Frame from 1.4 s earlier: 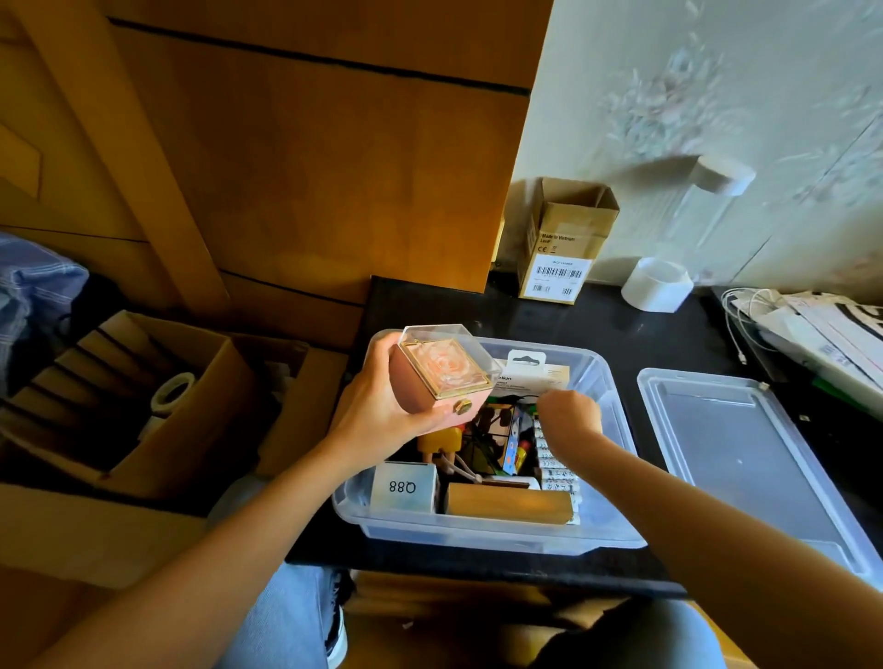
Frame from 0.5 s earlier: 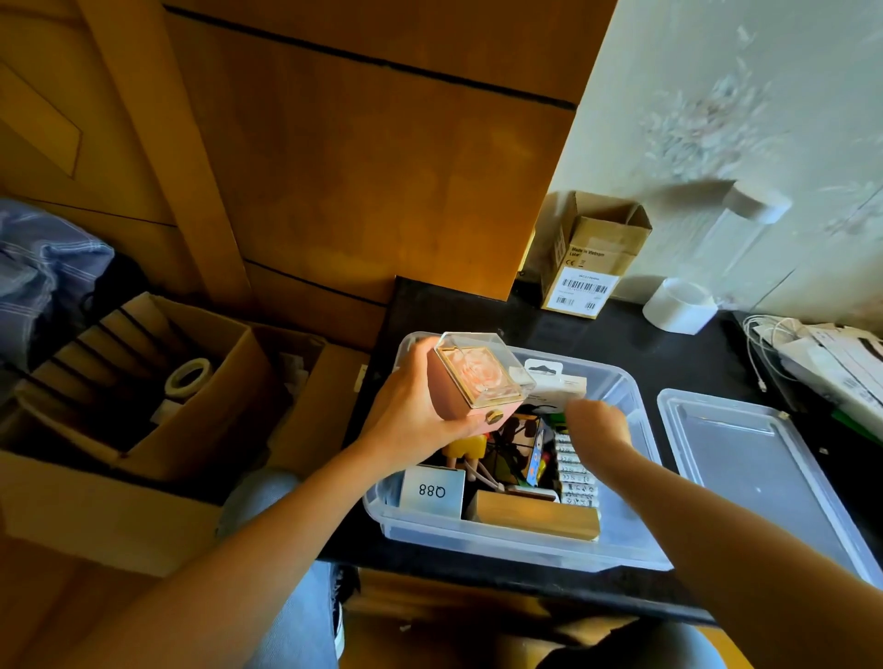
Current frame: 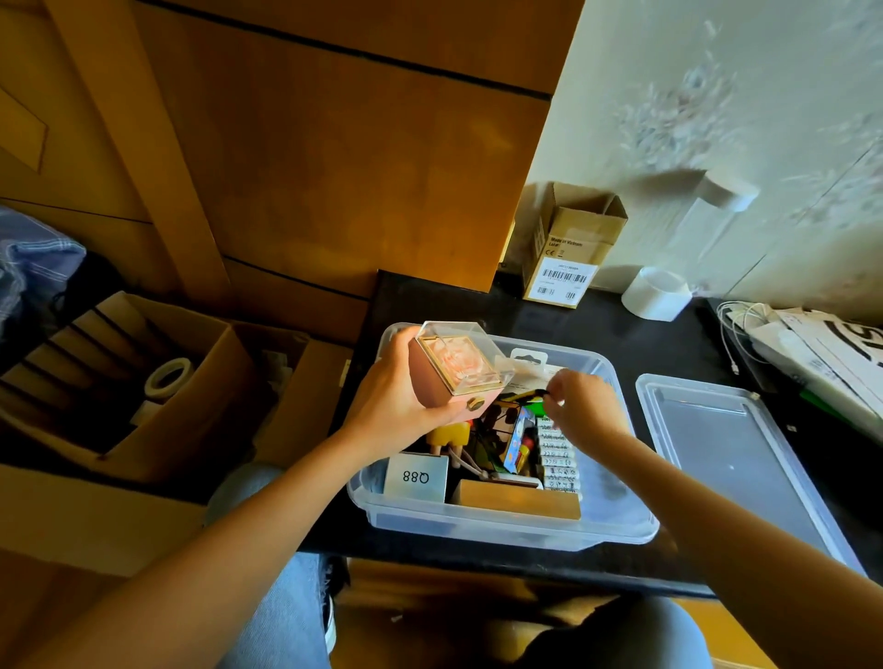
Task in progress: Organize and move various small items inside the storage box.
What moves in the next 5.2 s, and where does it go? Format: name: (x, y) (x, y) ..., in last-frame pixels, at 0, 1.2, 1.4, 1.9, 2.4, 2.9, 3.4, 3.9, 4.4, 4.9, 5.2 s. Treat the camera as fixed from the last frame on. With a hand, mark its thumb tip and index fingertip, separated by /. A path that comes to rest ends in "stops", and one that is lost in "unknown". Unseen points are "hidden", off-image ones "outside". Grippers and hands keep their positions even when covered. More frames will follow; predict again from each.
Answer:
pink rose box with clear lid: (459, 371) (458, 374) (457, 376) (458, 375) (470, 361) (492, 370) (500, 370) (494, 396) (495, 417) stops
light blue Q88 box: (415, 480) (415, 480) (415, 480) (415, 480) (415, 480) (415, 480) (415, 480) (415, 480) (419, 476) (417, 478) (429, 464)
left hand: (466, 404)/(425, 323) (467, 407)/(425, 324) (466, 408)/(427, 325) (465, 408)/(426, 326) (478, 390)/(435, 316) (492, 402)/(461, 326) (507, 412)/(479, 328) (436, 415)/(445, 389) (440, 494)/(455, 451) (418, 491)/(452, 449) (434, 490)/(451, 441)
right hand: (551, 392)/(551, 401) (552, 499)/(548, 495) (550, 500)/(548, 493) (555, 490)/(553, 486) (556, 480)/(554, 461) (529, 489)/(541, 470) (534, 362)/(513, 388) (542, 372)/(542, 368) (512, 368)/(505, 374) (500, 375)/(490, 373) (487, 380)/(479, 371)

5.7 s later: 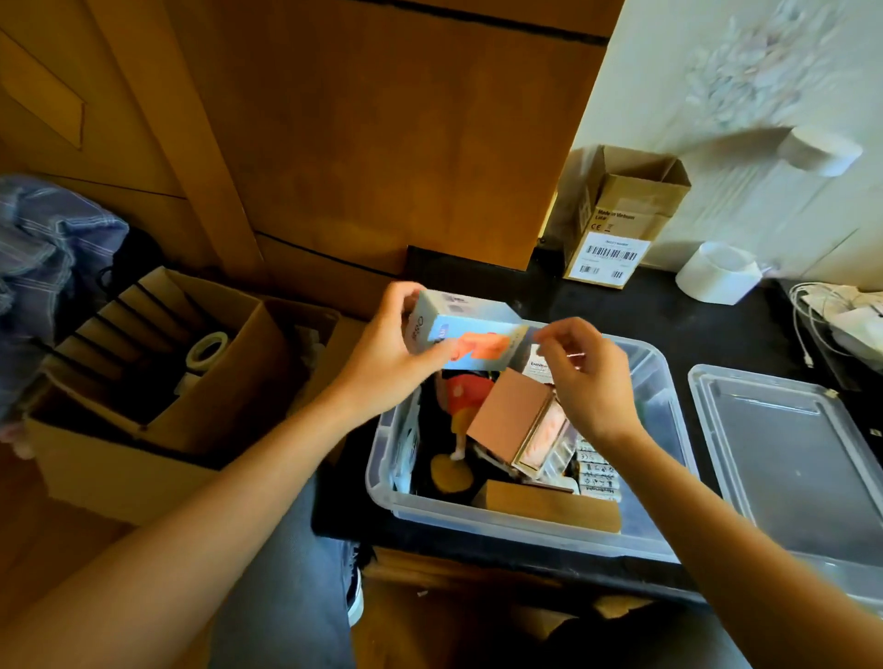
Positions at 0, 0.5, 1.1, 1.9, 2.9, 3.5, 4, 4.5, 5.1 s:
pink rose box with clear lid: (524, 426) (524, 426) (524, 426) (524, 426) (524, 426) (524, 426) (524, 426) (524, 426) (596, 455)
light blue Q88 box: (465, 332) (456, 334) (457, 334) (432, 317) (419, 296) (401, 291) (412, 294) (433, 294) (484, 348)
cartoon boy figurine in red shirt: (465, 396) (465, 396) (465, 396) (465, 396) (465, 396) (488, 391) (547, 384) (470, 410) (470, 410)
pale blue sachet: (408, 421) (410, 408) (476, 476) (425, 428) (442, 456) stops
pale blue sachet with label: (403, 461) (403, 461) (444, 468) (421, 472) (432, 486) stops
left hand: (460, 341)/(435, 296) (458, 344)/(447, 305) (457, 346)/(441, 304) (411, 313)/(396, 268) (391, 292)/(372, 249) (374, 295)/(352, 254) (387, 298)/(366, 257) (406, 288)/(386, 247) (461, 351)/(452, 297)
right hand: (546, 332)/(534, 335) (433, 428)/(391, 415) (464, 451)/(447, 454) (438, 430)/(416, 407) (475, 361)/(477, 354) (463, 388)/(457, 361) (537, 374)/(513, 336) (514, 341)/(501, 339) (590, 492)/(563, 383)

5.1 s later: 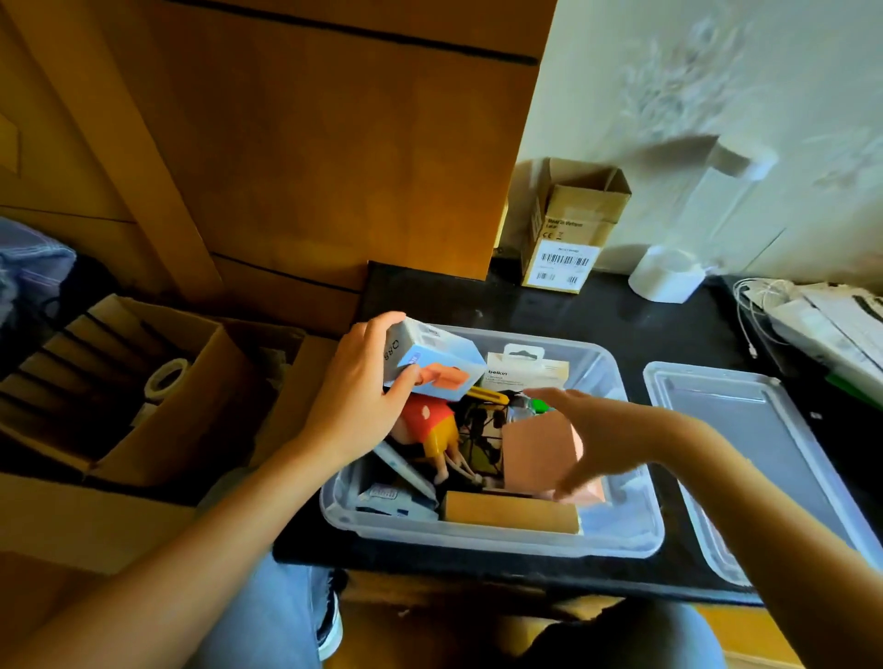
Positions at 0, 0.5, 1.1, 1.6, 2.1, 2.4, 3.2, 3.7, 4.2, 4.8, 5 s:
pink rose box with clear lid: (549, 458) (546, 389) (431, 393) (407, 451) stops
light blue Q88 box: (433, 360) (438, 368) (461, 373) stops
panda-print folding puzzle cube: (483, 433) (483, 433) (483, 433) (481, 441) (498, 444) (498, 444) (523, 424) (542, 360) (553, 346) (533, 330) (540, 335)
grey mini fan: hidden hidden hidden (510, 464) (502, 443) (501, 437) (500, 439) (500, 441) (499, 423) (521, 401) (517, 422)
left hand: (414, 364)/(401, 312) (437, 359)/(427, 305) (447, 368)/(415, 277) (452, 464)/(437, 404) (498, 436)/(479, 384) (524, 364)/(522, 364) (508, 430)/(491, 412) (528, 335)/(512, 340) (521, 325)/(517, 321) (495, 296)/(499, 301) (496, 300)/(502, 305)
right hand: (546, 495)/(518, 388) (560, 435)/(560, 321) (528, 423)/(516, 400) (507, 420)/(488, 419) (521, 423)/(507, 415) (538, 424)/(520, 413) (522, 434)/(503, 412) (526, 414)/(520, 427) (486, 442)/(499, 416) (526, 383)/(525, 398) (508, 402)/(504, 399)

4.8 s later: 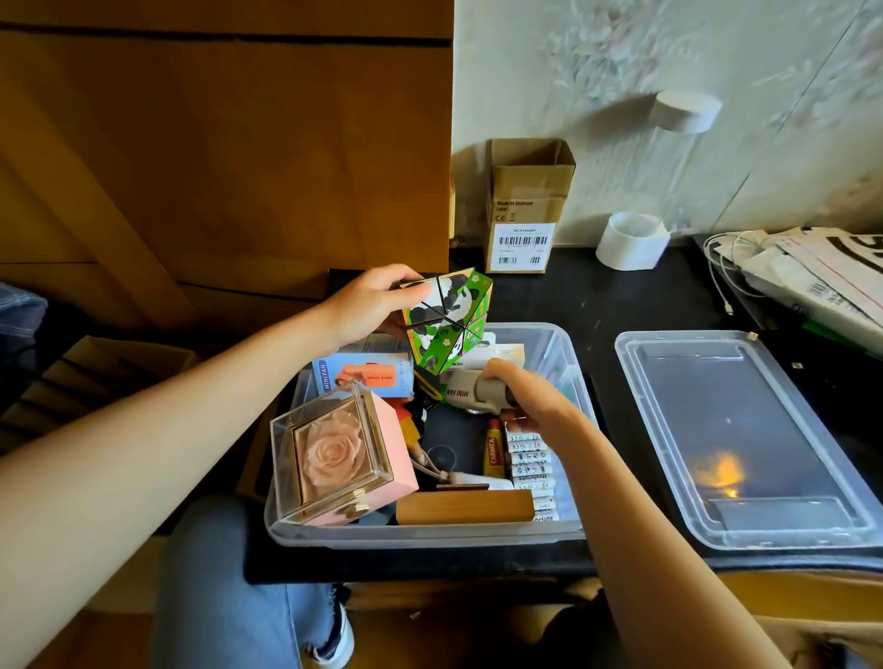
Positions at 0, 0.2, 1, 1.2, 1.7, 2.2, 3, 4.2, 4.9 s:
pink rose box with clear lid: (344, 457) (344, 457) (344, 457) (344, 457) (344, 457) (354, 453) (408, 394) (387, 411) (366, 402)
panda-print folding puzzle cube: (447, 319) (451, 322) (462, 389) (458, 401) (448, 408) (439, 430) (439, 430) (458, 383) (478, 429)
grey mini fan: (476, 390) (477, 412) (463, 448) stops
left hand: (428, 288)/(436, 292) (430, 292)/(438, 296) (461, 376)/(457, 358) (463, 390)/(456, 364) (407, 425)/(408, 369) (371, 502)/(379, 361) (410, 377)/(381, 314) (382, 398)/(380, 330) (356, 390)/(350, 330)
right hand: (481, 372)/(482, 387) (466, 393)/(466, 390) (507, 383)/(482, 374) (488, 369)/(479, 385) (501, 379)/(480, 379) (509, 438)/(505, 444) (435, 502)/(433, 485) (454, 396)/(450, 361) (481, 425)/(464, 380)

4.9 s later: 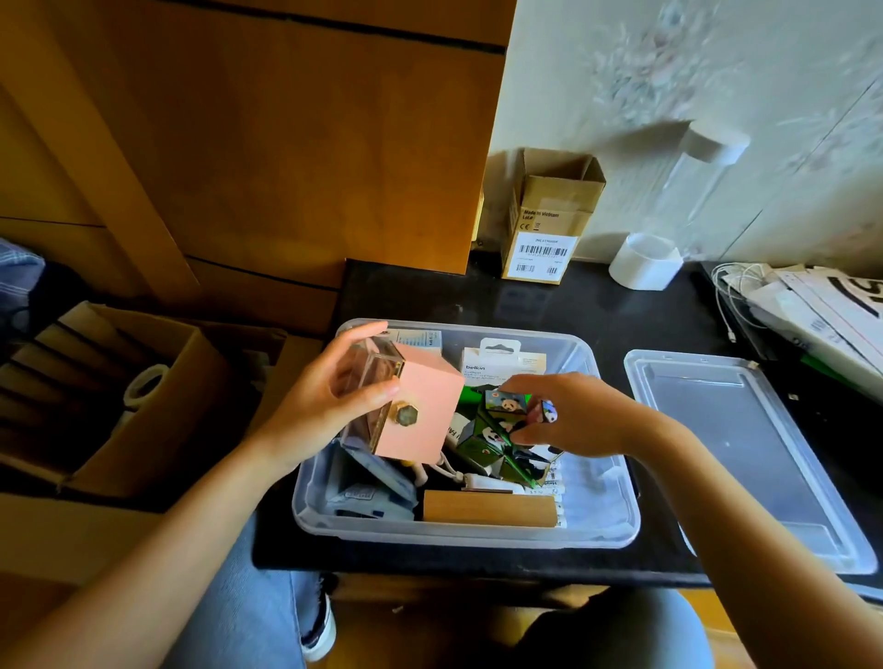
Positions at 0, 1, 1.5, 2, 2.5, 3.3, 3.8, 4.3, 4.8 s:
pink rose box with clear lid: (400, 399) (379, 380) (304, 377) (373, 439) (386, 459) stops
light blue Q88 box: (411, 343) (411, 343) (411, 343) (410, 341) (545, 382) (605, 381) (608, 383) (590, 393) (512, 397)
panda-print folding puzzle cube: (508, 435) (548, 486) stops
round yellow-lidded lip balm jar: hidden (483, 412) (482, 436) stops
yellow and red lip balm tube: hidden hidden hidden hidden hidden hidden hidden (474, 418) (445, 447)
left hand: (397, 386)/(391, 326) (371, 356)/(363, 313) (262, 346)/(298, 313) (400, 450)/(408, 359) (492, 394)/(486, 400) (511, 443)/(505, 412) (507, 453)/(498, 446) (474, 413)/(476, 406) (465, 432)/(457, 427)
right hand: (507, 430)/(491, 384) (493, 431)/(495, 419) (439, 416)/(455, 420) (420, 339)/(448, 323) (530, 380)/(549, 341) (543, 381)/(572, 351) (544, 382)/(569, 350) (541, 385)/(565, 349) (494, 399)/(506, 351)

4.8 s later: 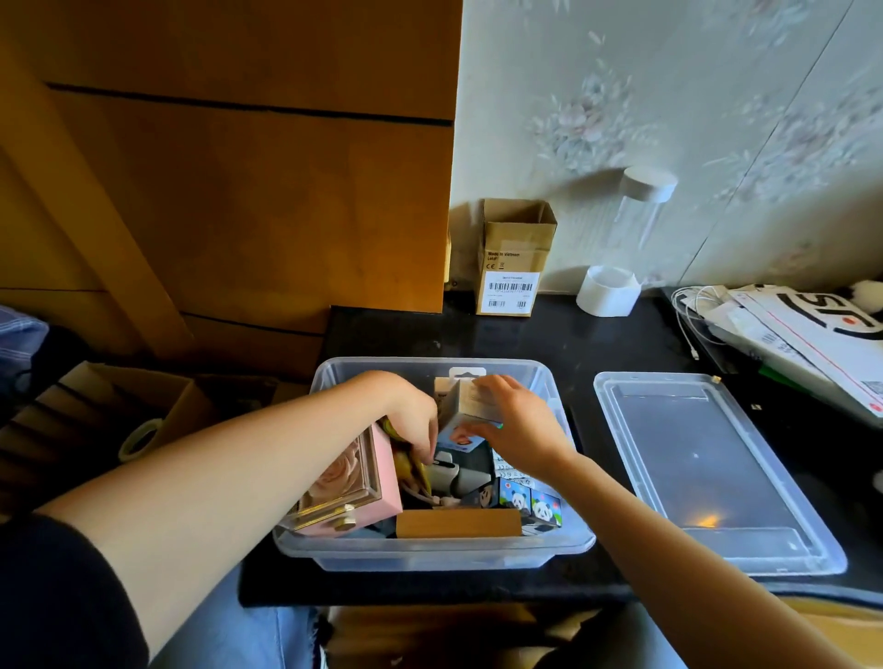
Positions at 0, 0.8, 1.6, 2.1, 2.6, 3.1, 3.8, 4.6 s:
grey mini fan: (457, 477) (457, 477) (457, 477) (456, 481) (459, 481) (455, 482) (454, 474) (480, 454)
left hand: (438, 455)/(432, 453) (445, 427)/(451, 412) (467, 411)/(462, 373) (471, 427)/(477, 377) (458, 429)/(471, 379) (467, 420)/(474, 387) (463, 417)/(461, 406) (455, 418)/(460, 418)
right hand: (463, 423)/(473, 378) (466, 429)/(475, 382) (484, 459)/(485, 472) (470, 464)/(480, 484) (471, 460)/(480, 481) (482, 463)/(477, 475) (452, 475)/(465, 471) (463, 451)/(466, 415)

